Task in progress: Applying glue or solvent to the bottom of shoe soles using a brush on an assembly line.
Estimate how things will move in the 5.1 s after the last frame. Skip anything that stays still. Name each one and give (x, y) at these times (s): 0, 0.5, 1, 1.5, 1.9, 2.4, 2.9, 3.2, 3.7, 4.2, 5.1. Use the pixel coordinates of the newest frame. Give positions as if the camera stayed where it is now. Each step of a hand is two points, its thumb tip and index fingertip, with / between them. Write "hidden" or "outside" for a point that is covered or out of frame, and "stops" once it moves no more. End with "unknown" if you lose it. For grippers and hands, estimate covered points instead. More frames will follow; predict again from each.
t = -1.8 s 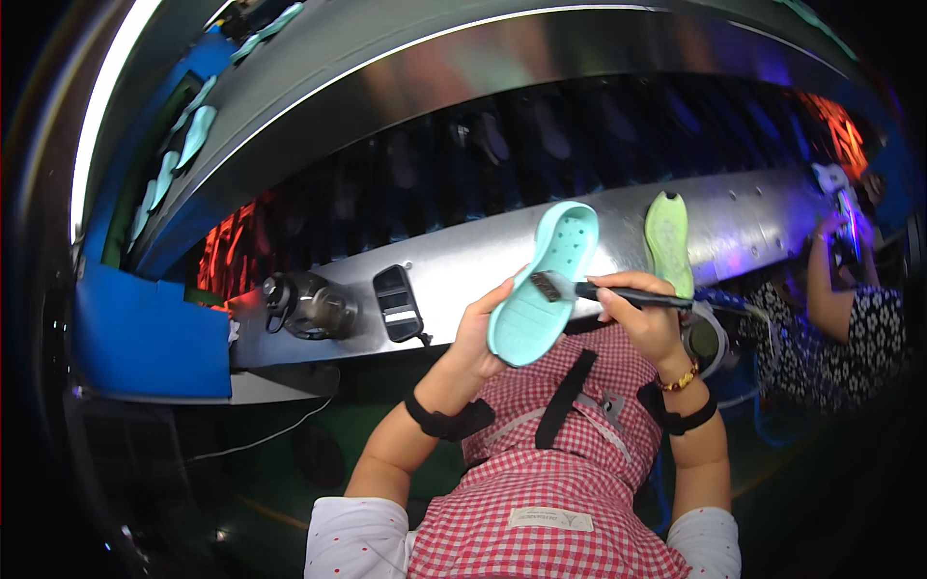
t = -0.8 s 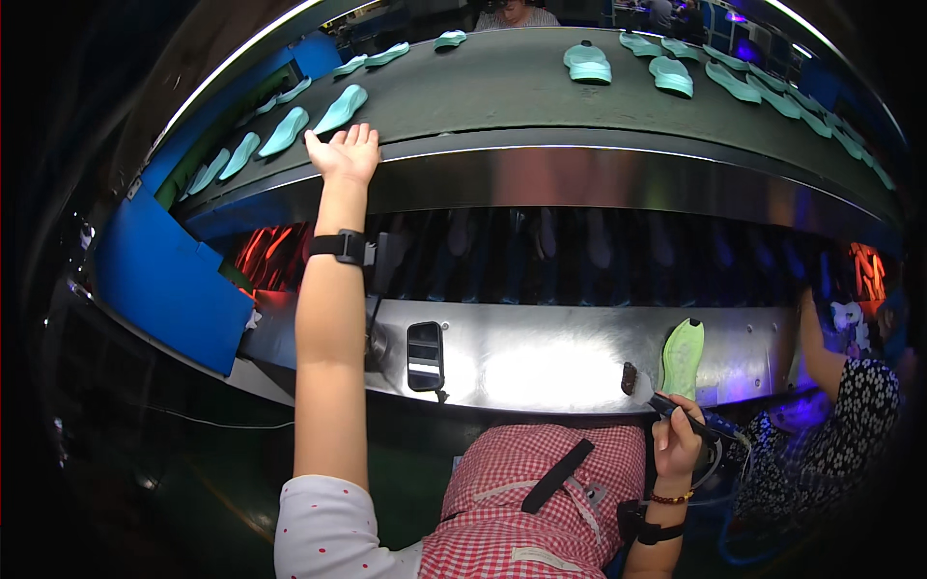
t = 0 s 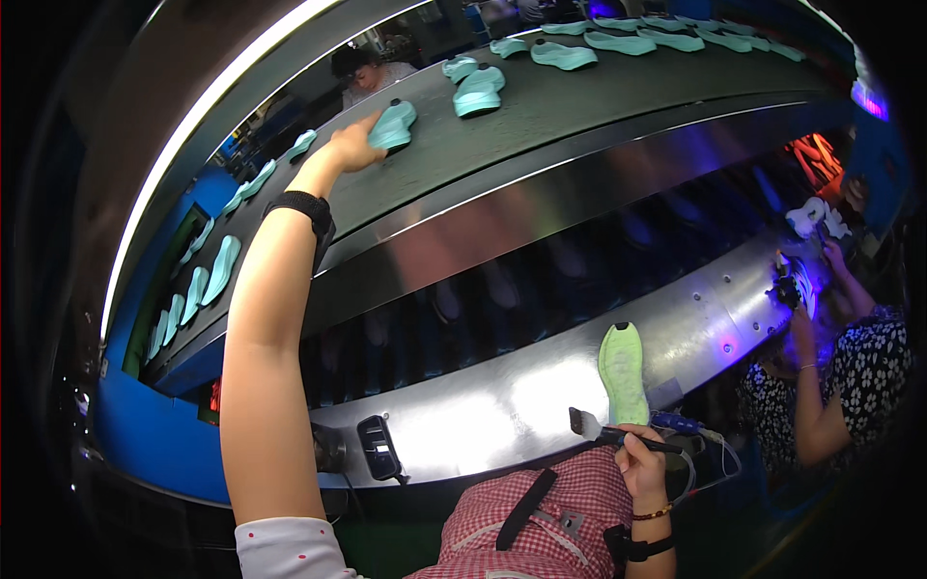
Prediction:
black-handled glue brush: (623, 437) (627, 430) (606, 442) (529, 452) (504, 452) (513, 482) (502, 510) (505, 515) (519, 489) (504, 500) (517, 519)
turquoise shoe sole: (392, 126) (352, 203) (400, 437) (494, 476) (496, 467) (463, 464) (442, 461) (416, 455) (405, 445) (450, 419) (480, 471)
left hand: (383, 157)/(377, 119) (327, 219)/(325, 218) (363, 425)/(431, 409) (440, 443)/(500, 439) (444, 445)/(491, 430) (411, 436)/(465, 421) (388, 434)/(452, 413) (355, 444)/(412, 410) (338, 439)/(401, 403) (404, 447)/(456, 423) (422, 460)/(467, 466)
right hand: (630, 438)/(623, 430) (627, 435)/(624, 419) (602, 450)/(603, 429) (523, 456)/(519, 444) (490, 457)/(489, 444) (499, 495)/(492, 482) (489, 520)/(477, 506) (498, 521)/(487, 508) (511, 506)/(502, 490) (498, 505)/(490, 490) (526, 531)/(505, 522)

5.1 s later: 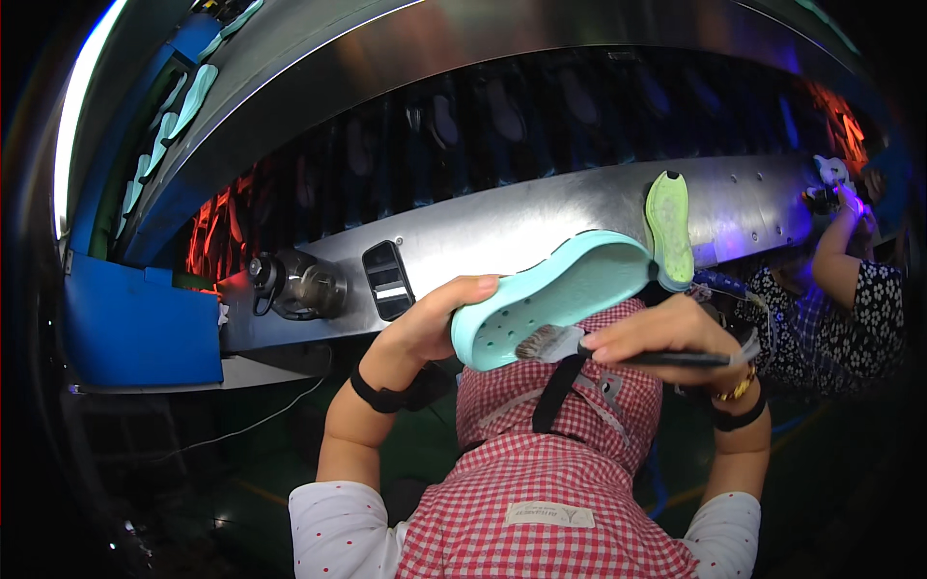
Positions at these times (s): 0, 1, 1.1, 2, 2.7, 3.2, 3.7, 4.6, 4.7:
black-handled glue brush: (623, 353) (585, 381) (604, 369) (618, 339) (593, 347) (605, 330) (609, 368) (645, 316) (639, 315)
turquoise shoe sole: (550, 297) (495, 280) (497, 286) (472, 255) (517, 209) (530, 200) (584, 284) (538, 275) (540, 272)
left hand: (486, 278)/(532, 291) (423, 253)/(511, 234) (421, 254)/(512, 235) (370, 242)/(479, 195) (456, 247)/(518, 206) (461, 234)/(497, 194) (540, 264)/(568, 258) (513, 267)/(535, 255) (512, 265)/(536, 252)
right hand: (629, 371)/(612, 357) (571, 377)/(565, 362) (582, 373)/(577, 352) (607, 367)/(597, 345) (585, 348)/(576, 326) (594, 350)/(582, 329) (610, 379)/(591, 368) (633, 337)/(616, 320) (628, 338)/(611, 321)

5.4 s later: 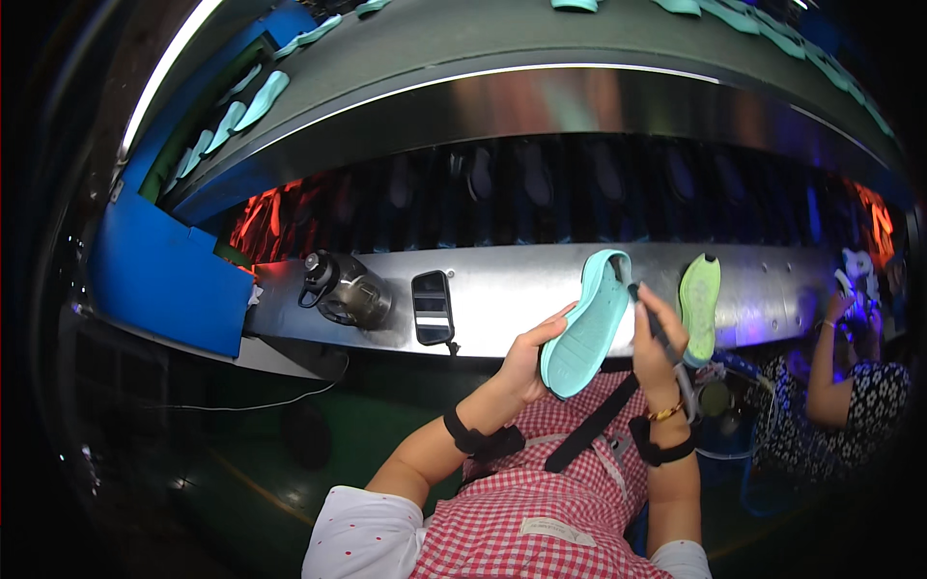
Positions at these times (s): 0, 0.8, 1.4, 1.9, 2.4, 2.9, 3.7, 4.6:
black-handled glue brush: (646, 311) (691, 344) (709, 354) (704, 339) (627, 343) (605, 330) (642, 344) (652, 366)
turquoise shoe sole: (587, 324) (303, 76) stops
turquoise shoe sole: (575, 4) (575, 4) outside (532, 121) (572, 349) (577, 344) (573, 338) (538, 297)
left hand: (563, 319)/(584, 306) outside (543, 32)/(531, 11) (499, 192)/(511, 170) (512, 310)/(590, 317) (534, 311)/(583, 307) (527, 290)/(598, 291) (457, 281)/(553, 254)
right hand: (642, 309)/(645, 293) (701, 344)/(698, 337) (723, 365)/(706, 364) (729, 343)/(706, 324) (623, 347)/(618, 331) (587, 331)/(590, 313) (623, 352)/(621, 328) (636, 387)/(636, 361)

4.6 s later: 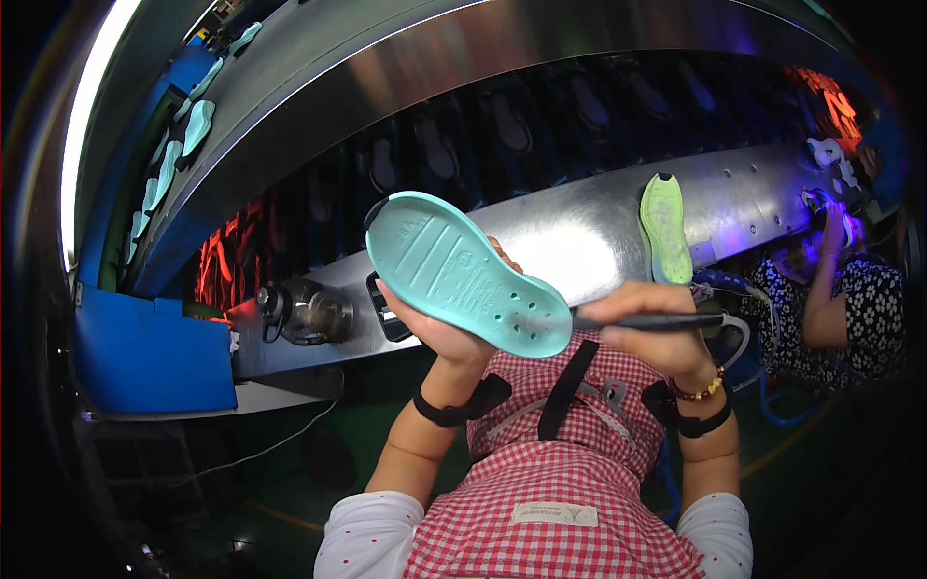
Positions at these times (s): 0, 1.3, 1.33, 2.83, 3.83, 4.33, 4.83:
black-handled glue brush: (616, 320) (627, 388) (631, 382) (592, 388) (618, 339) (612, 334) (617, 329)
turquoise shoe sole: (466, 275) (583, 290) (583, 295) (500, 290) (485, 268) (524, 228) (530, 217)
left hand: (374, 283)/(467, 225) (518, 277)/(562, 285) (522, 281)/(564, 289) (434, 268)/(510, 245) (399, 250)/(493, 213) (460, 264)/(527, 227) (475, 253)/(528, 215)
right hand: (603, 348)/(594, 319) (612, 403)/(599, 386) (613, 397)/(600, 381) (579, 386)/(573, 371) (610, 367)/(600, 347) (597, 352)/(588, 329) (599, 348)/(586, 323)

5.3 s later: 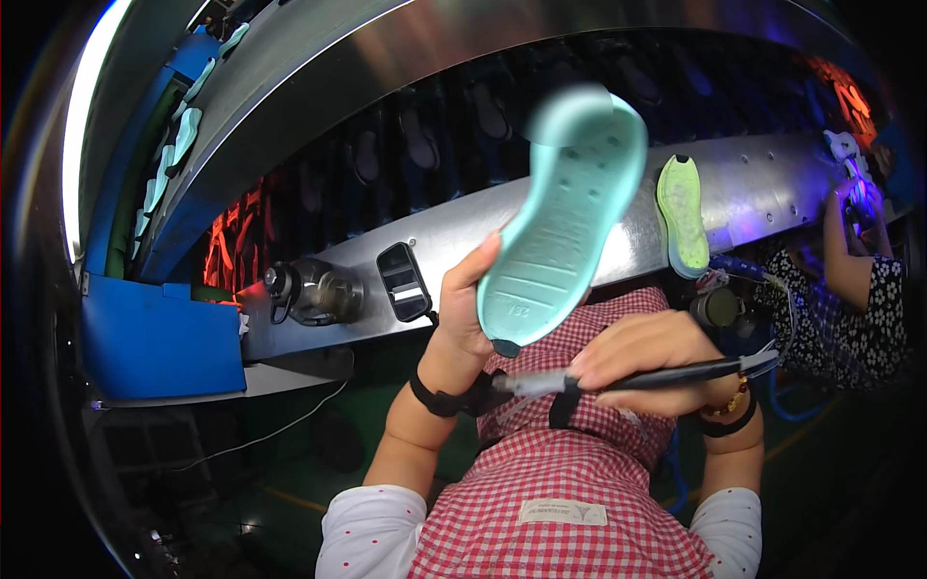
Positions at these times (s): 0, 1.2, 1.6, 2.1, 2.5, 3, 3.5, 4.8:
black-handled glue brush: (620, 379) (652, 333) (614, 283) (612, 265) (600, 267) (583, 320) (579, 316) (611, 274)
turquoise shoe sole: (562, 224) (564, 289) (584, 266) (577, 257) (569, 257) (545, 237) (547, 237) (550, 244)
left hand: (492, 235)/(552, 212) (535, 278)/(558, 265) (552, 268)/(565, 251) (554, 262)/(563, 243) (546, 259)/(552, 239) (503, 236)/(547, 229) (508, 235)/(556, 229) (504, 237)/(549, 235)
right hand: (604, 395)/(593, 376) (640, 349)/(621, 331) (586, 296)/(581, 294) (585, 270)/(586, 276) (582, 271)/(584, 270) (586, 346)/(576, 323) (590, 347)/(578, 327) (630, 316)/(616, 292)

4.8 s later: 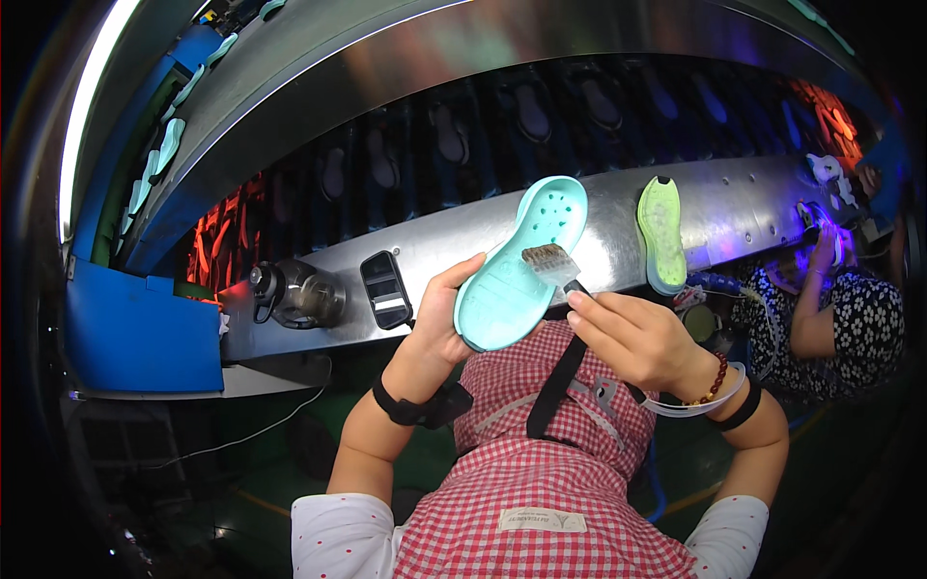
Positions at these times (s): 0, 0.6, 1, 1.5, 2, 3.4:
black-handled glue brush: (582, 297) (584, 318) (601, 252) (556, 293) (608, 281) (670, 264)
turquoise shoe sole: (523, 265) (528, 266) (531, 274) (528, 272) (514, 257) (195, 104)
left hand: (479, 256)/(523, 255) (492, 262)/(529, 251) (503, 273)/(532, 258) (513, 261)/(532, 243) (475, 257)/(513, 243) (229, 11)/(237, 29)
right hand: (600, 337)/(586, 315) (589, 329)/(577, 309) (592, 257)/(593, 238) (548, 310)/(551, 275) (629, 273)/(597, 266) (662, 266)/(665, 248)

